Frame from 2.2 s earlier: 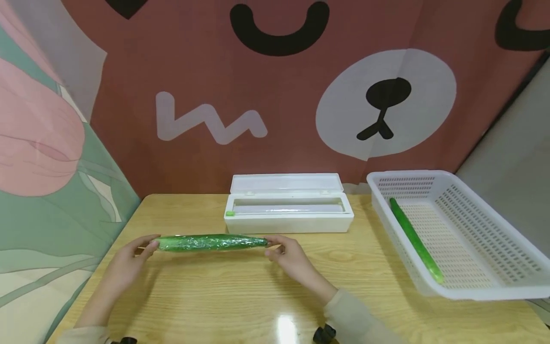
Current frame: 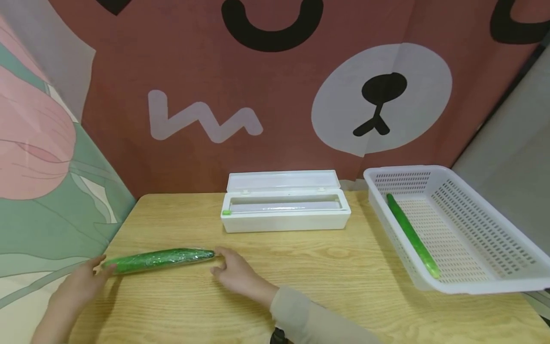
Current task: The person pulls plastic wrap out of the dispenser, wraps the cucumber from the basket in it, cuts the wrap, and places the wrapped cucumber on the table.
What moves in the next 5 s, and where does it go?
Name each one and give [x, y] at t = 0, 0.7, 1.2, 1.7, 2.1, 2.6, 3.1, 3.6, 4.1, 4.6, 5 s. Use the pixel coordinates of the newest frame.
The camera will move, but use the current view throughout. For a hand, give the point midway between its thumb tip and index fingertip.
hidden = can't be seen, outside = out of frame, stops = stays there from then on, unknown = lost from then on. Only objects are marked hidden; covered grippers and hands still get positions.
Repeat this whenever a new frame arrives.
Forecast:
left hand: [110, 259] [174, 240] [213, 237] [231, 240] [233, 235] [227, 220] [235, 208] [241, 212] [241, 212] [240, 206] [241, 203]
right hand: [215, 259] [261, 246] [292, 237] [315, 234] [337, 225] [345, 210] [341, 204] [338, 206] [339, 202] [338, 197] [337, 194]

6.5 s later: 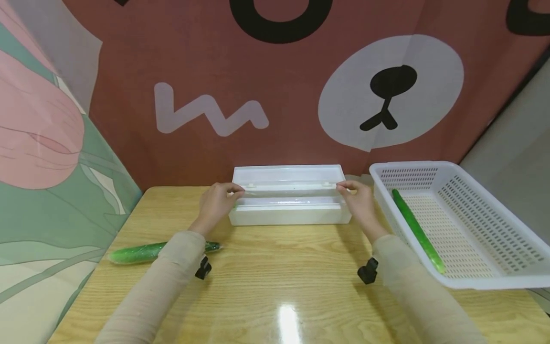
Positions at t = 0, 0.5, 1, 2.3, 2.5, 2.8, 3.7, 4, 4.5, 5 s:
clear plastic wrap: [290, 195] [291, 193] [291, 191] [290, 186] [291, 184] [291, 183] [292, 178] [291, 176] [291, 172] [291, 168]
left hand: [247, 193] [245, 189] [245, 185] [243, 174] [242, 172] [243, 168] [242, 157] [242, 153] [241, 146] [238, 139]
right hand: [341, 186] [342, 183] [344, 179] [345, 168] [346, 166] [347, 164] [349, 153] [350, 149] [353, 142] [353, 135]

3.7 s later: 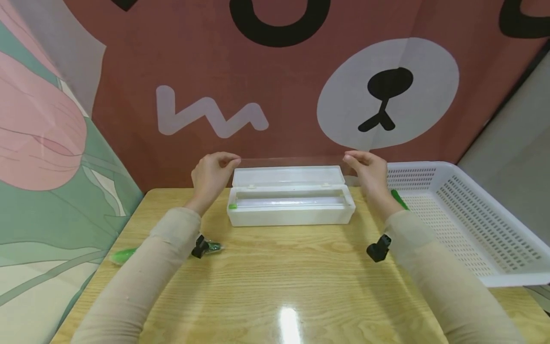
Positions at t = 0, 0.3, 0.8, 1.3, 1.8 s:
left hand: [243, 158] [242, 154] [241, 147] [238, 140] unknown
right hand: [347, 153] [348, 150] [351, 143] [351, 136] unknown

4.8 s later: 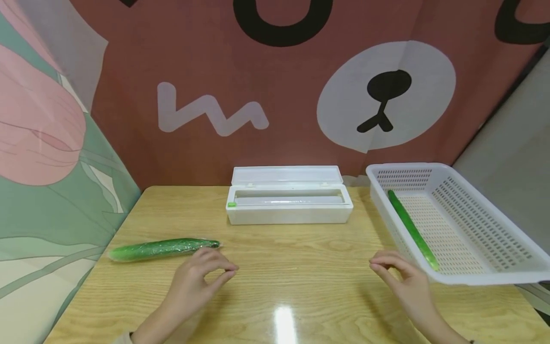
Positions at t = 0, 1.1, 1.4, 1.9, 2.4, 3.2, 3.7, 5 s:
left hand: [238, 273] [245, 277] [244, 279] [241, 271] [244, 263] [246, 257] [245, 258] [241, 254]
right hand: [375, 266] [353, 273] [353, 272] [354, 273] [357, 264] [389, 186] [398, 161] [397, 199]

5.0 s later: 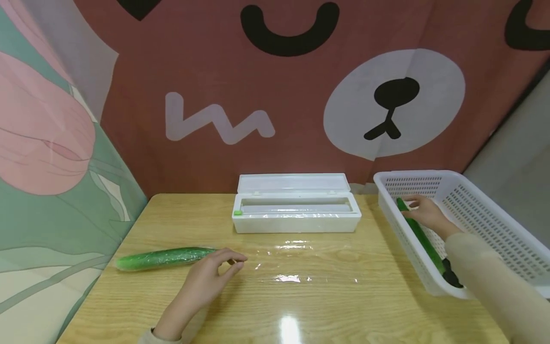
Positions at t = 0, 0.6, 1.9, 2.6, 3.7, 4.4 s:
green cucumber: [423, 238] [424, 239] [428, 210] [387, 214] [306, 236] [294, 255]
right hand: [406, 207] [410, 212] [405, 180] [358, 191] [284, 229] [273, 256]

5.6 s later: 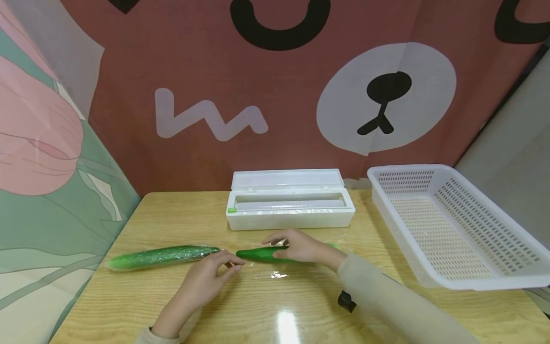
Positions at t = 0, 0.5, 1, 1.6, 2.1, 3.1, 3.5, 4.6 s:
clear plastic wrap: [290, 269] [290, 269] [290, 269] [290, 269] [293, 238] stops
left hand: [245, 266] [244, 267] [248, 268] [243, 278] [243, 280] [242, 273] [243, 259] [244, 252]
right hand: [269, 250] [296, 248] [333, 254] [356, 273] [355, 278] [359, 266] [357, 252] [344, 245]

